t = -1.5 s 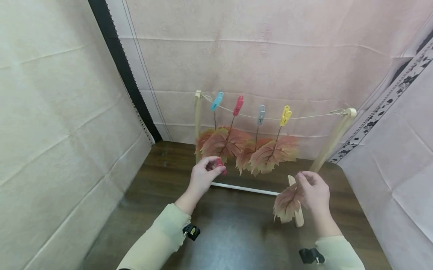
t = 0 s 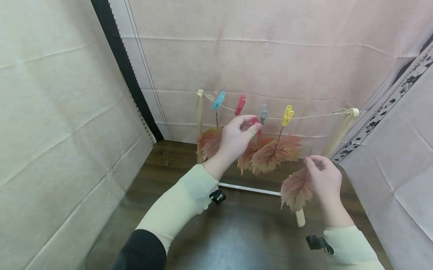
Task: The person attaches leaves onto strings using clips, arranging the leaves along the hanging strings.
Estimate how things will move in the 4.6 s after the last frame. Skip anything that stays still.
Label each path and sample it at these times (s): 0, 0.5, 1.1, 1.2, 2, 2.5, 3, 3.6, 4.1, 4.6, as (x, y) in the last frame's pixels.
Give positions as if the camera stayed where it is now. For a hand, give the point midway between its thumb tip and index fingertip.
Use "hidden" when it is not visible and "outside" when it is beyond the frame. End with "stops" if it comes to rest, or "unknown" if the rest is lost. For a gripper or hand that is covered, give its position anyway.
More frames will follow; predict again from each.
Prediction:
red plastic clip: (256, 124) (277, 113) (295, 101) (301, 102) (314, 108) (319, 107) (320, 109) (319, 108) (318, 114) (318, 114)
reddish-brown maple leaf: (297, 188) (296, 179) (296, 170) (297, 170) (300, 164) (301, 161) (299, 159) (299, 158) (299, 160) (301, 156)
left hand: (257, 122) (278, 108) (297, 97) (302, 97) (316, 103) (321, 104) (321, 106) (322, 111) (320, 117) (307, 114)
right hand: (307, 158) (305, 148) (307, 140) (308, 140) (311, 136) (313, 134) (310, 131) (311, 131) (311, 134) (318, 131)

